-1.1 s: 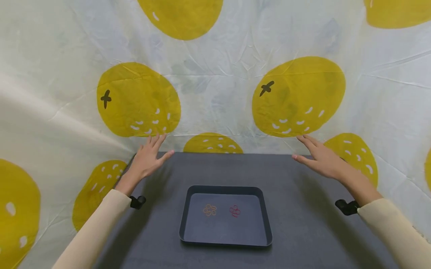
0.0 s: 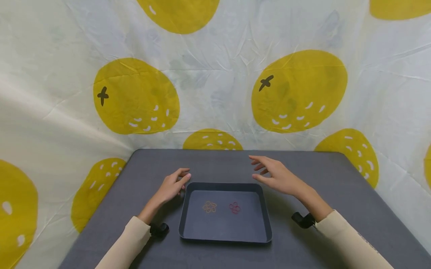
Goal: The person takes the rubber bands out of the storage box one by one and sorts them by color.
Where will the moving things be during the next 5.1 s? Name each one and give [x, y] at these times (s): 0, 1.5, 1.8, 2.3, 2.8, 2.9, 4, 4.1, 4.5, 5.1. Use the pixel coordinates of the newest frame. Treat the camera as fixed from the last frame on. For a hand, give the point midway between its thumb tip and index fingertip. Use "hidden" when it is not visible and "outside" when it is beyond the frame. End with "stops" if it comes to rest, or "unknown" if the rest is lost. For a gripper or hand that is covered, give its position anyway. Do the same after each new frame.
orange rubber band: [208, 203] [208, 203] [208, 203] [209, 203] [211, 202] [211, 201] [225, 188] [229, 186] [248, 179] [267, 178]
left hand: [194, 173] [200, 183] stops
right hand: [255, 168] [211, 201] [210, 203] [211, 205] [213, 203] [213, 203] [229, 189] [234, 187] [252, 179] [272, 178]

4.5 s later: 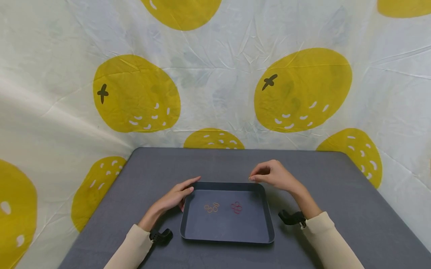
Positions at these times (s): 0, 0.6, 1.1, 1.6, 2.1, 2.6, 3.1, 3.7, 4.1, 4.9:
orange rubber band: [251, 179] [270, 178] [282, 180] [285, 189] stops
right hand: [255, 180] [276, 178] [287, 181] [290, 188] [289, 191] [289, 191] [290, 190] [290, 189] [289, 184] [280, 180]

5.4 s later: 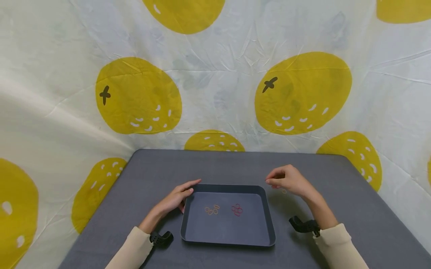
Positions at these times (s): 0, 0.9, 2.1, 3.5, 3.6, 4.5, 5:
orange rubber band: [207, 208] [207, 208] [208, 208] [209, 206] [210, 205] [244, 181] [268, 179]
right hand: [271, 182] [238, 187] [210, 208] [212, 205] [213, 203] [249, 182] [273, 180]

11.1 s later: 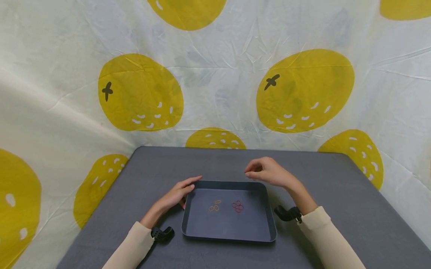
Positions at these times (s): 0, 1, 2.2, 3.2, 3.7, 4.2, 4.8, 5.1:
orange rubber band: [218, 202] [218, 202] [217, 203] [221, 198] [235, 189] [258, 183] [282, 180] [289, 181]
right hand: [250, 176] [223, 188] [220, 204] [225, 198] [239, 190] [262, 184] [287, 180] [295, 182]

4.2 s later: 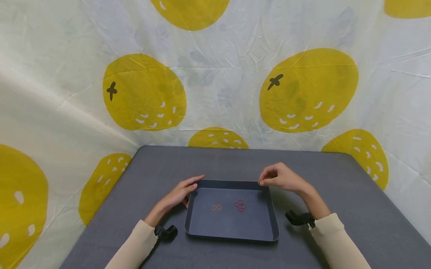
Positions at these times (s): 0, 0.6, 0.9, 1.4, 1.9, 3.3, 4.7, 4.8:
orange rubber band: [260, 184] [284, 181] [292, 182] [298, 185] [300, 188] stops
right hand: [264, 185] [289, 181] [298, 183] [304, 185] [306, 190] [308, 190] [298, 179] [297, 179]

